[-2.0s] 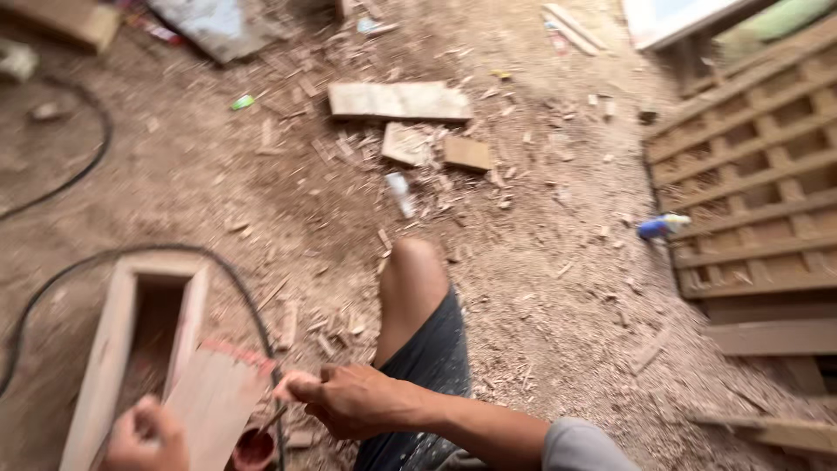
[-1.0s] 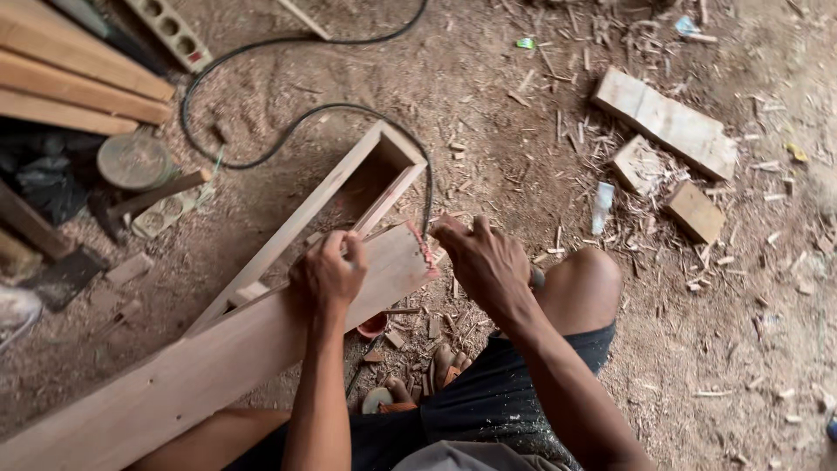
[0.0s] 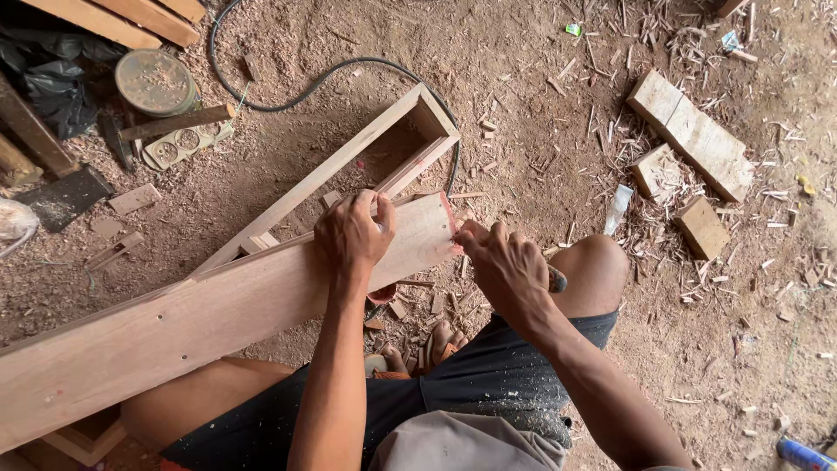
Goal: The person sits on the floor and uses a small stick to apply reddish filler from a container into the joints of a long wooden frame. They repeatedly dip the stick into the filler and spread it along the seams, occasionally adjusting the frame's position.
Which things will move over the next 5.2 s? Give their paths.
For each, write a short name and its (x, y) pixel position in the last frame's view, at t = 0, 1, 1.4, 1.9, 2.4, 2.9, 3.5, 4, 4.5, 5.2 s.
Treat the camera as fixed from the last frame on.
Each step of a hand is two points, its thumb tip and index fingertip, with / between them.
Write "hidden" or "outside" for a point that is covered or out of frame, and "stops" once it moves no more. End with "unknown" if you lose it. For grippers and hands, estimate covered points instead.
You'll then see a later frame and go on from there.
long wooden box frame with filler on its joints: (173, 336) (179, 320) (177, 318) (163, 317) (169, 306) (213, 292) (207, 289) (279, 268) (286, 263) (286, 263)
small putty knife with dark handle: (504, 256) (474, 266) (470, 275) (456, 271) (511, 234) (477, 193) (469, 185) (497, 195) (513, 182) (542, 175)
left hand: (376, 196)/(374, 210) (364, 189)/(357, 206) (363, 186)/(357, 205) (355, 185)/(354, 196) (353, 182)/(349, 196) (351, 176)/(344, 198) (350, 177)/(345, 191) (439, 202)/(435, 199) (448, 190)/(431, 193) (449, 171)/(453, 166)
right hand: (483, 246)/(462, 233) (458, 271)/(453, 248) (456, 272)/(459, 248) (443, 263)/(443, 270) (492, 235)/(486, 238) (462, 215)/(451, 215) (452, 211)/(446, 209) (487, 192)/(468, 194) (501, 178)/(493, 178) (538, 170)/(530, 166)

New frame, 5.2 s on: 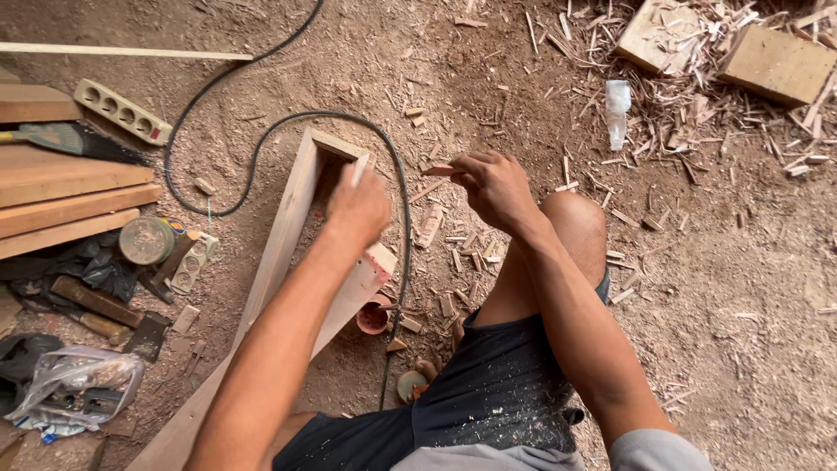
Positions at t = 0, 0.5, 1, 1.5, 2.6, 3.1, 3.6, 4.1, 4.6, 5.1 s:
long wooden box frame with filler on its joints: (216, 399) (216, 399) (216, 399) (216, 399) (216, 399) (216, 399) (216, 399) (206, 418) (183, 426) (166, 435)
small putty knife with dark handle: (464, 173) (458, 173) (459, 174) (464, 173) (468, 173) (474, 171) (474, 169) (417, 197) (378, 164) (395, 190)
left hand: (374, 216)/(380, 206) (350, 233)/(350, 227) (368, 246)/(362, 239) (379, 225)/(380, 223) (382, 245)/(377, 230) (383, 251)/(387, 235) (383, 225)/(375, 224) (298, 233)/(296, 220) (304, 235)/(308, 228) (308, 231)/(310, 224)
right hand: (455, 172)/(448, 170) (449, 172)/(442, 169) (450, 175)/(446, 172) (455, 174)/(451, 172) (461, 174)/(460, 178) (466, 172)/(465, 171) (464, 170)/(463, 170) (409, 219)/(400, 229) (379, 190)/(360, 202) (380, 201)/(386, 205)

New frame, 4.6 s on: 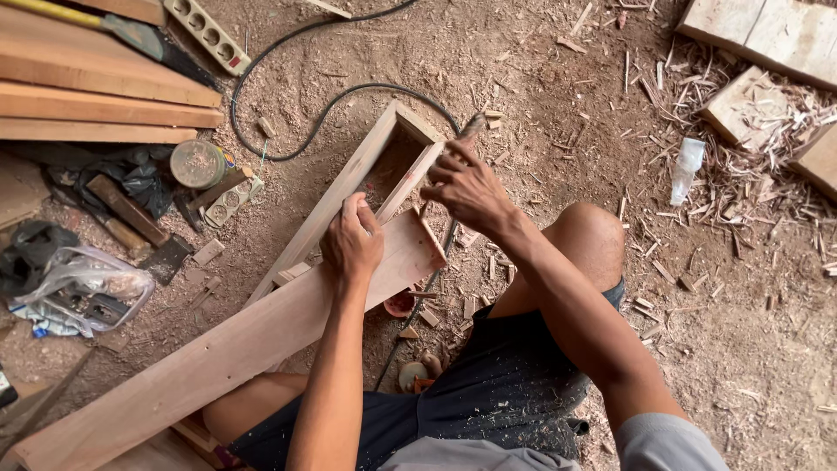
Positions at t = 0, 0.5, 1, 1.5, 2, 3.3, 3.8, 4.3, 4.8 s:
long wooden box frame with filler on its joints: (220, 360) (203, 365) (198, 366) (194, 363) (192, 366) (170, 381) (168, 388) (163, 395) (173, 397)
small putty knife with dark handle: (451, 160) (461, 189) (450, 192) (450, 191) (462, 185) (502, 260) (494, 232) (487, 210) (566, 181)
left hand: (360, 207)/(363, 201) (365, 205)/(366, 198) (372, 206)/(372, 205) (371, 202)/(369, 201) (373, 203)/(372, 204) (377, 200)/(382, 209) (375, 206)/(377, 215) (370, 204)/(375, 209) (310, 339)/(275, 302)
right hand: (445, 185)/(422, 191) (445, 196)/(446, 200) (431, 197)/(438, 206) (430, 192)/(441, 207) (432, 180)/(448, 192) (448, 251)/(456, 239) (453, 224)/(453, 221) (452, 220)/(440, 220) (533, 182)/(515, 169)

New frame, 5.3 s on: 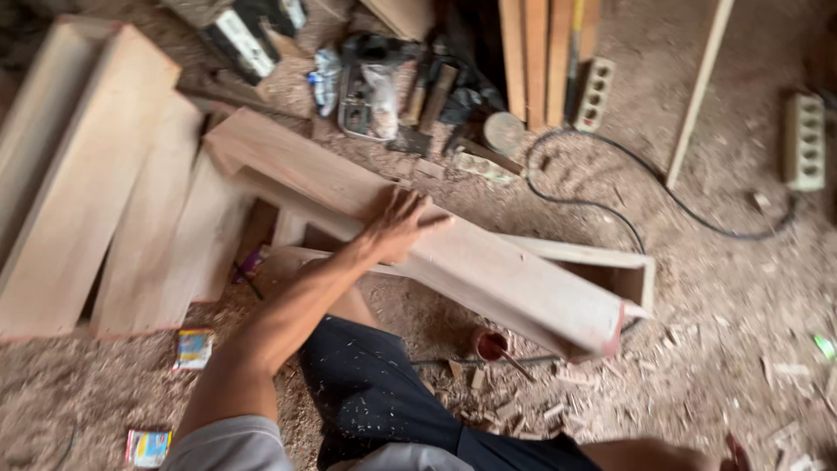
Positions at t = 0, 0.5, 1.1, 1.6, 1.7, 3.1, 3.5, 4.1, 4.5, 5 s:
long wooden box frame with filler on its joints: (405, 238) (407, 249) (407, 249) (434, 224) (433, 220) (426, 229) (428, 226) (426, 220) stops
small putty knife with dark handle: outside outside (727, 469) outside outside (624, 370) (607, 381) (591, 353) stops
left hand: (407, 239)/(456, 220) (425, 243)/(460, 237) (448, 294)/(447, 277) (463, 239)/(446, 215) (469, 235)/(446, 214) (591, 315)/(562, 305) (590, 297)/(571, 293) (596, 277)/(595, 277) (601, 275)/(600, 274) (595, 270)/(596, 270)
right hand: (728, 431)/(730, 410) outside/(739, 470) (715, 468)/(726, 446) (698, 465)/(708, 447) (701, 470)/(713, 453) (637, 366)/(628, 350) (629, 366)/(601, 355) (603, 344)/(599, 336) (591, 338)/(603, 328) (590, 346)/(590, 337)

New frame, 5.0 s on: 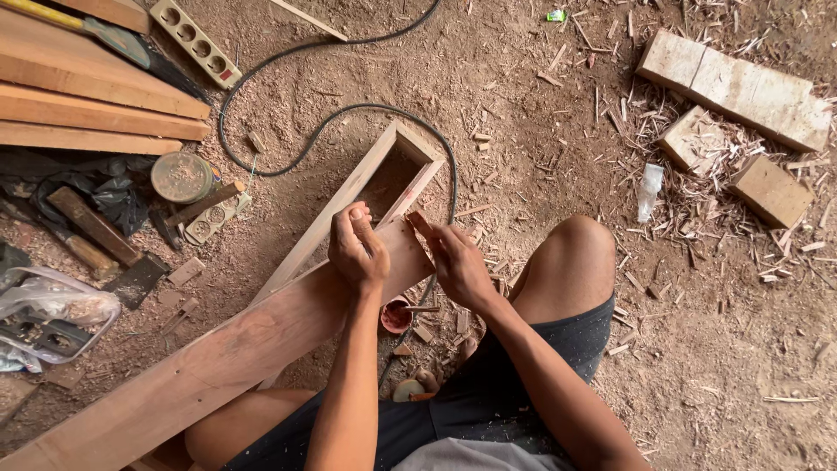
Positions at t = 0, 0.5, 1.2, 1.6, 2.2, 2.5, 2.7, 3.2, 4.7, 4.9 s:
long wooden box frame with filler on its joints: (187, 379) (189, 381) (193, 381) (194, 385) (204, 379) (204, 379) (205, 379) (205, 379) (186, 377) (170, 389)
small putty knife with dark handle: (437, 243) (446, 257) (446, 276) (446, 278) (449, 291) (458, 283) (451, 282) (452, 277) (476, 257) (460, 237)
right hand: (433, 244)/(429, 234) (435, 255)/(428, 233) (434, 277)/(424, 252) (434, 284)/(427, 259) (443, 298)/(433, 273) (446, 289)/(442, 261) (441, 286)/(438, 260) (445, 276)/(437, 251) (448, 245)/(438, 234) (436, 229)/(410, 214)

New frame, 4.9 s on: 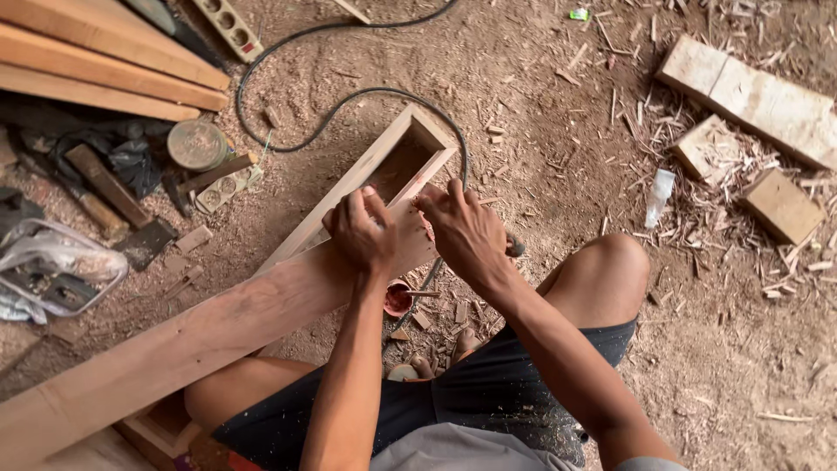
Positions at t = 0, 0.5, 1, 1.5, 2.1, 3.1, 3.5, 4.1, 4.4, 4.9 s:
long wooden box frame with filler on its joints: (174, 348) (188, 345) (195, 341) (198, 343) (214, 334) (227, 318) (209, 290) (217, 232) (241, 232) (249, 239)
small putty knife with dark handle: (468, 225) (505, 263) (477, 194) (490, 238) (504, 250) hidden hidden (654, 246) (645, 244) (626, 234)
left hand: (365, 189)/(370, 192) (377, 196)/(379, 195) (374, 200)/(378, 194) (369, 201)/(373, 193) (354, 234)/(349, 223) (165, 363)/(151, 317) (176, 325)/(155, 277) (210, 256)/(177, 206) (245, 261)/(209, 208) (317, 259)/(297, 277)
right hand: (445, 215)/(420, 199) (473, 257)/(452, 257) (466, 197)/(430, 193) (472, 242)/(437, 237) (488, 256)/(451, 257) unknown

